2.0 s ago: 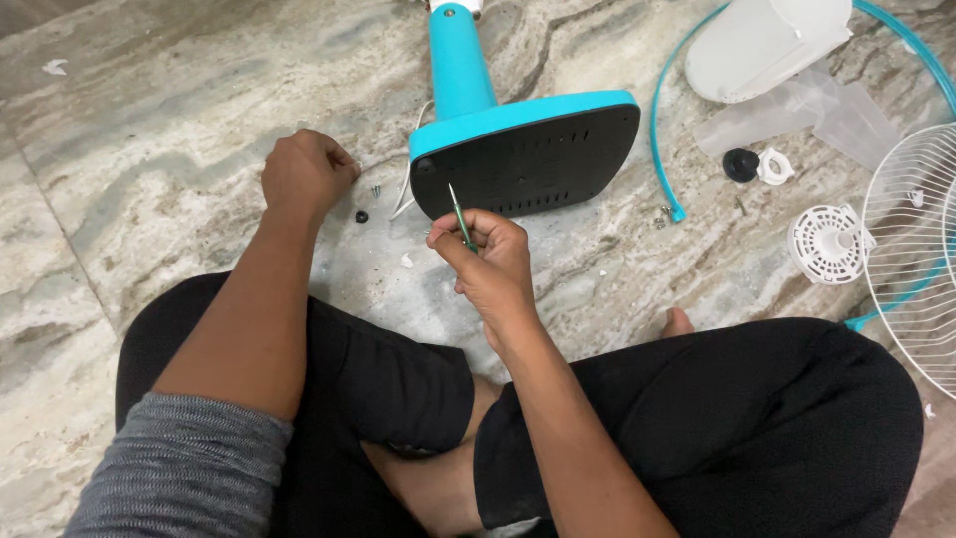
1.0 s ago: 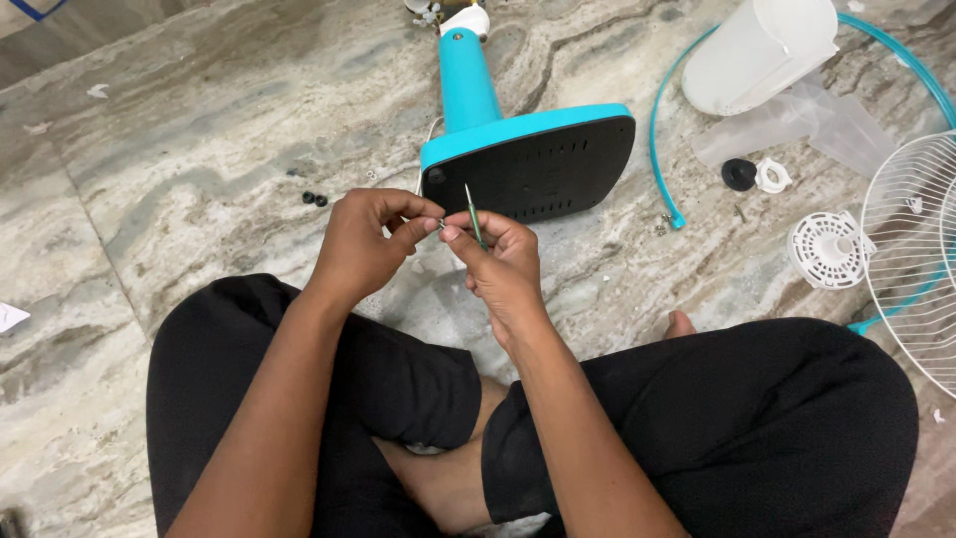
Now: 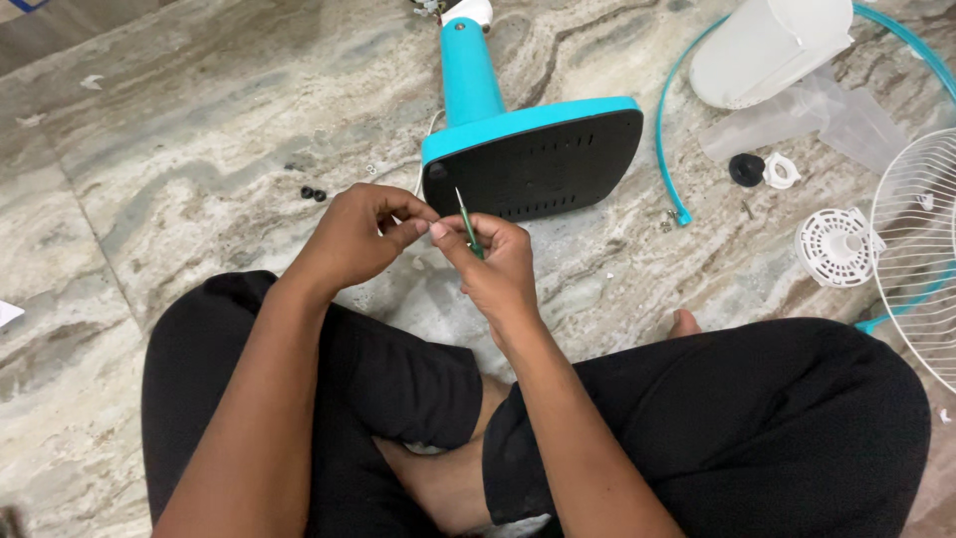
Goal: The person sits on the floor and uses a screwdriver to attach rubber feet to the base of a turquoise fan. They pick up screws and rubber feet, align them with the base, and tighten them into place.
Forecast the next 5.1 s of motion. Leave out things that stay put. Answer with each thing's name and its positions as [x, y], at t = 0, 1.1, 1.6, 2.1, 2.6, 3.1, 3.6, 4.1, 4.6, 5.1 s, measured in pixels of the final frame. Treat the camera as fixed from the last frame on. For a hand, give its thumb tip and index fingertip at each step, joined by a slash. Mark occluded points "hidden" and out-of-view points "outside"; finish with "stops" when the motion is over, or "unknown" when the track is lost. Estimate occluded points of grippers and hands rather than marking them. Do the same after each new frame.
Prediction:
green-handled screwdriver: [469, 227] [455, 268] [448, 265] [423, 296] [408, 317] [496, 247] [519, 201] stops
black rubber foot: hidden [373, 217] [374, 235] [397, 228] [428, 218] [449, 219] [475, 220] [476, 229] stops
left hand: [426, 226]/[432, 221] [374, 229]/[358, 212] [369, 242]/[360, 236] [384, 280]/[382, 268] [438, 228]/[427, 206] [453, 235]/[453, 210] [478, 234]/[474, 210] [479, 239]/[475, 220] stops
right hand: [435, 229]/[434, 231] [453, 286]/[459, 291] [444, 294]/[454, 292] [423, 326]/[431, 313] [423, 325]/[420, 321] [494, 270]/[490, 257] [482, 226]/[481, 218] [480, 233]/[485, 222] [480, 240]/[488, 227] [481, 231]/[484, 227]

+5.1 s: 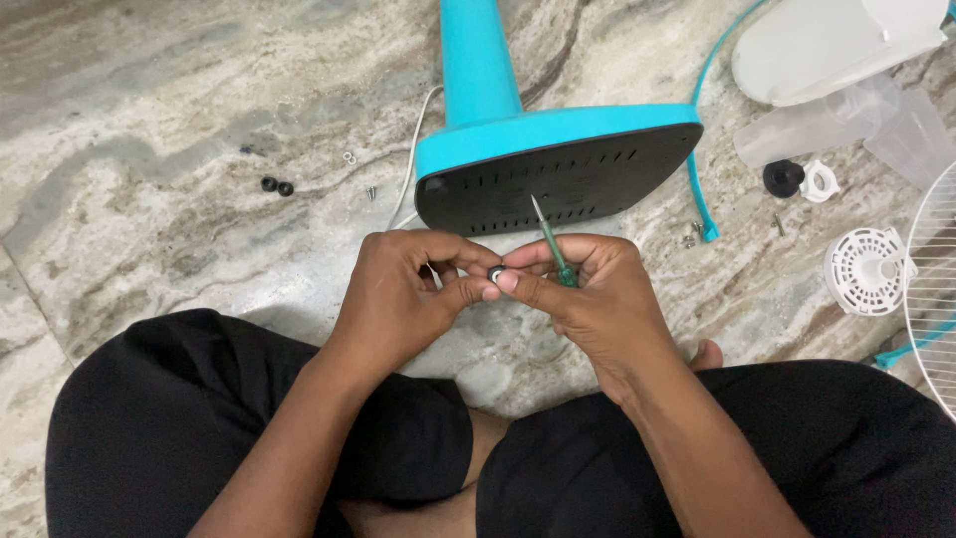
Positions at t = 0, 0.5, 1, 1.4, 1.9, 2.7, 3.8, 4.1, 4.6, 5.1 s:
green-handled screwdriver: [554, 247] [560, 235] [560, 231] [567, 228] [567, 231] [561, 233] [560, 228] [559, 228] [561, 225] [537, 229]
black rubber foot: [494, 275] [499, 259] [498, 258] [498, 253] [499, 254] [493, 251] [487, 256] [485, 252] [491, 244] [494, 237]
small metal washer: [496, 276] [501, 261] [500, 261] hidden hidden [495, 254] [490, 253] [489, 253] hidden hidden
left hand: [496, 286]/[495, 260] [496, 276]/[501, 254] [491, 277]/[503, 253] [486, 271]/[500, 249] [494, 268]/[502, 246] [483, 269]/[499, 237] [492, 277]/[496, 240] [495, 274]/[496, 237] [492, 258]/[496, 239] [486, 246]/[486, 241]
right hand: [504, 281]/[505, 272] [508, 270]/[512, 262] [508, 265]/[510, 254] [509, 265]/[519, 245] [506, 265]/[545, 246] [503, 259]/[524, 240] [501, 259]/[531, 238] [498, 254]/[526, 241] [503, 250]/[528, 237] [499, 240]/[498, 239]

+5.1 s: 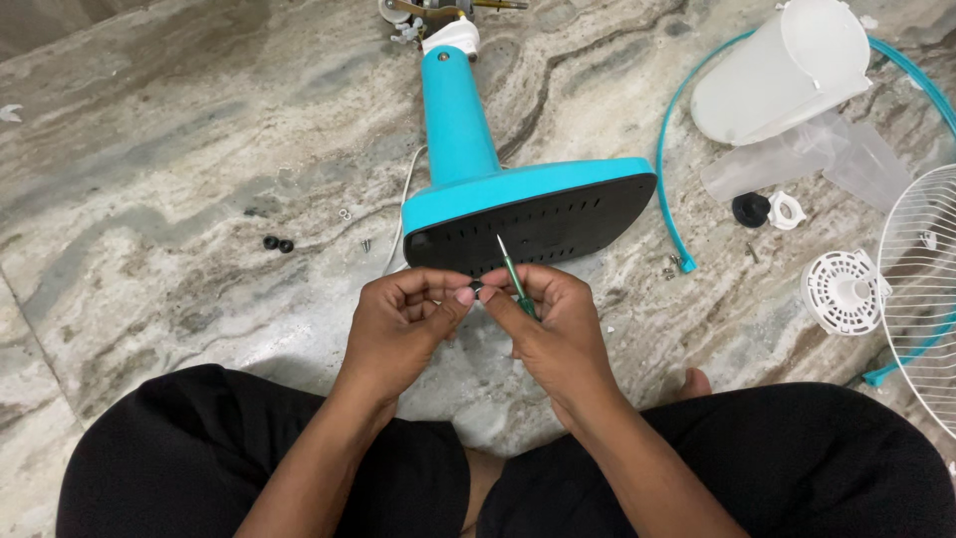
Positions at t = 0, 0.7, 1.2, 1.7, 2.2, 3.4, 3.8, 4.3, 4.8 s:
green-handled screwdriver: [515, 278] [518, 272] [531, 275] [527, 275] [512, 280] [488, 307] stops
black rubber foot: [476, 287] [473, 290] [482, 302] [468, 292] [464, 292] [447, 285] [449, 292] [441, 282] [444, 283]
small metal washer: hidden hidden hidden [468, 292] [465, 290] [449, 285] stops
left hand: [470, 296]/[471, 290] [473, 302]/[478, 289] [481, 317]/[483, 297] [466, 306]/[463, 275] [466, 308]/[465, 277] [452, 294]/[450, 266] [451, 303]/[453, 275] [443, 294]/[443, 266] [442, 293]/[445, 268]
right hand: [480, 291]/[481, 289] [479, 297]/[483, 289] [478, 308]/[500, 267] [478, 299]/[498, 272] [481, 289]/[480, 280] [476, 311]/[468, 307] stops

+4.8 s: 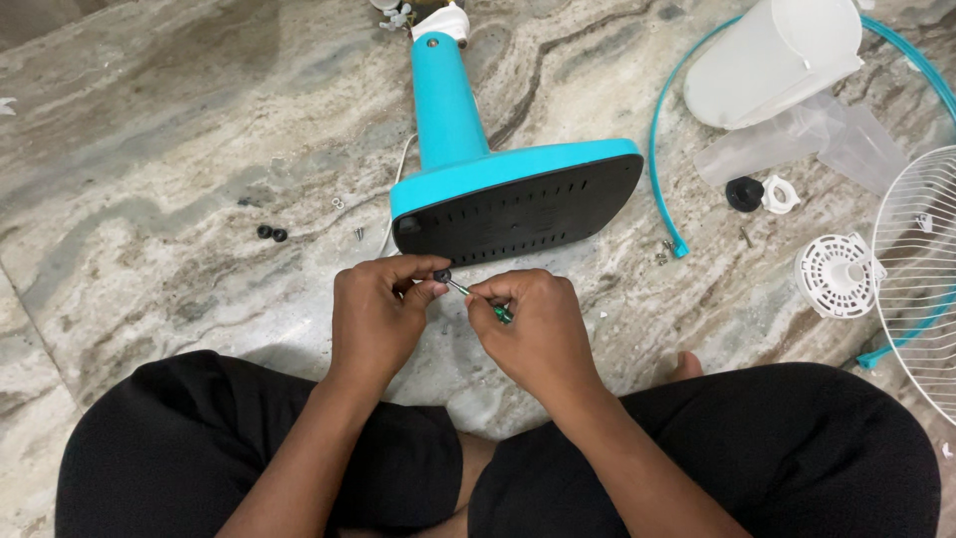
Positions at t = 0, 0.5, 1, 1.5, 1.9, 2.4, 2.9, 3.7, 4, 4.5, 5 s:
green-handled screwdriver: [482, 302] [483, 300] [436, 324] [463, 293] [579, 282] [519, 278] [519, 273] [552, 259] [572, 248] [617, 235] [612, 237]
turquoise fan body with base: [485, 163] [485, 163] [485, 163] [485, 163] [485, 163] [485, 163] [485, 163] [485, 163] [486, 172] [428, 201] [428, 192]
black rubber foot: [442, 275] [417, 292] [433, 292] [451, 291] [466, 291] [474, 288] [478, 292] [522, 273] [541, 259] [572, 240] [572, 239]
small metal washer: [444, 275] [417, 292] hidden hidden hidden hidden hidden hidden hidden hidden hidden
small silver screw: hidden hidden hidden hidden [528, 297] [481, 299] hidden hidden hidden hidden hidden
left hand: [441, 285]/[444, 260] [417, 307]/[408, 285] [416, 294]/[400, 296] [422, 289]/[419, 290] [462, 297]/[468, 294] [471, 297]/[479, 292] [481, 304]/[477, 297] [437, 254]/[408, 241] [452, 246]/[415, 170] [356, 252]/[347, 195] [543, 266]/[543, 168]
right hand: [472, 303]/[467, 295] [472, 319]/[482, 320] [454, 335]/[452, 336] [462, 309]/[468, 308] [531, 312]/[532, 295] [485, 308]/[483, 301] [485, 306]/[491, 294] [522, 279]/[526, 268] [537, 265]/[539, 254] [571, 248]/[579, 233] [569, 250]/[577, 233]

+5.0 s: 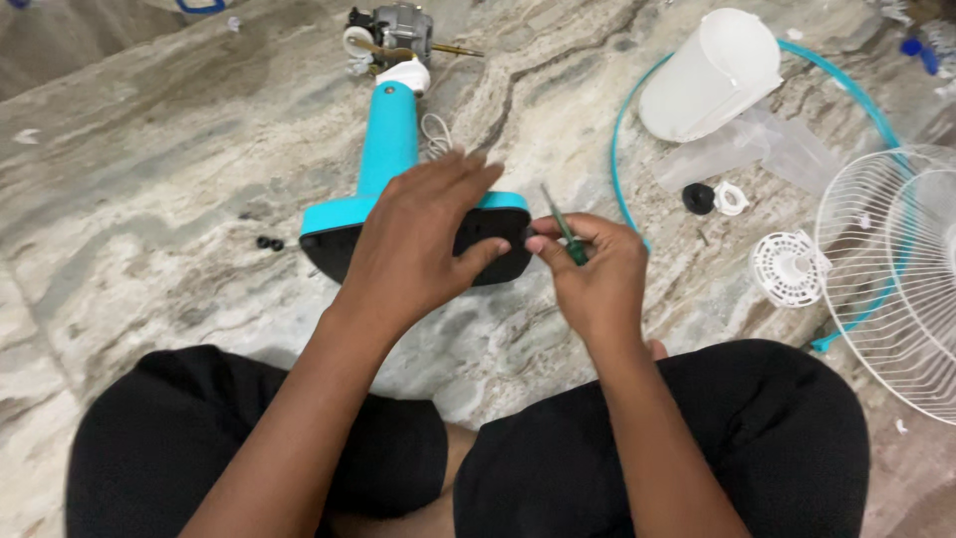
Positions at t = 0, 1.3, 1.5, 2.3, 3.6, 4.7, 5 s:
green-handled screwdriver: [565, 229] [558, 223] [562, 219] [579, 237] [531, 272] stops
black rubber foot: [530, 232] [513, 226] [516, 226] [506, 218] [517, 221] stops
left hand: [502, 251]/[496, 166] [507, 239]/[494, 184] [508, 239]/[496, 186] [505, 229]/[488, 186] [516, 226]/[496, 184] stops
right hand: [528, 242]/[534, 227] [515, 234]/[528, 229] [514, 229]/[529, 227] [558, 259]/[568, 219] [526, 297]/[532, 281] stops

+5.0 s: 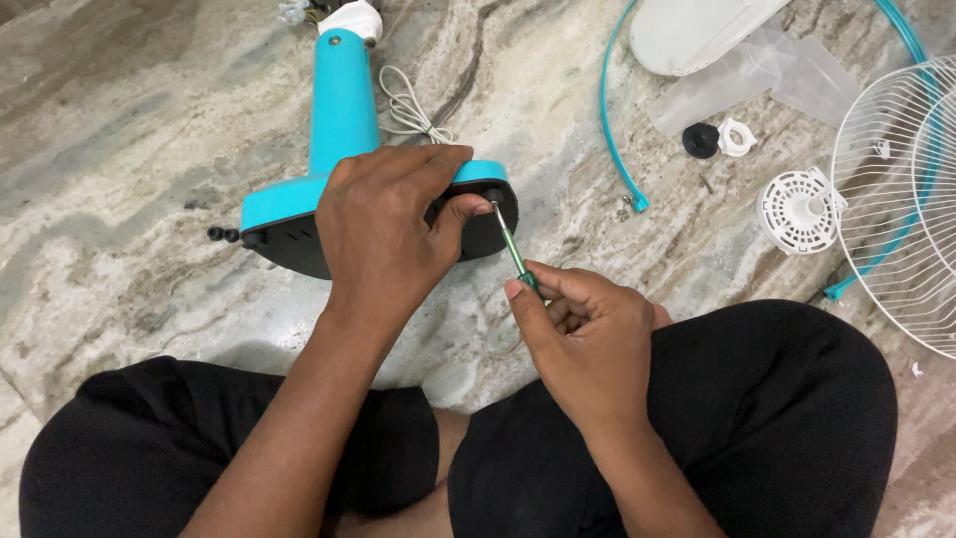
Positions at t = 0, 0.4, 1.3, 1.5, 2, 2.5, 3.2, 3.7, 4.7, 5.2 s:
green-handled screwdriver: [515, 254] [516, 256] [539, 247] [529, 236] [526, 226] [524, 231] [529, 234] [542, 242] [533, 240] [533, 244]
black rubber foot: [493, 196] [495, 196] [497, 179] [496, 169] [499, 170] [502, 172] stops
small silver screw: [494, 203] [496, 204] [498, 185] [499, 176] [500, 178] stops
left hand: [493, 200]/[466, 157] [493, 201]/[466, 159] [487, 179]/[462, 143] [487, 173]/[457, 133] [493, 179]/[462, 140] stops
right hand: [510, 287]/[520, 264] [506, 286]/[515, 266] [526, 252]/[540, 225] [521, 257]/[534, 216] [524, 255]/[531, 218] [527, 248]/[525, 227] [527, 237]/[527, 221] [531, 242]/[538, 220] [520, 238]/[524, 217] [523, 256]/[529, 231]

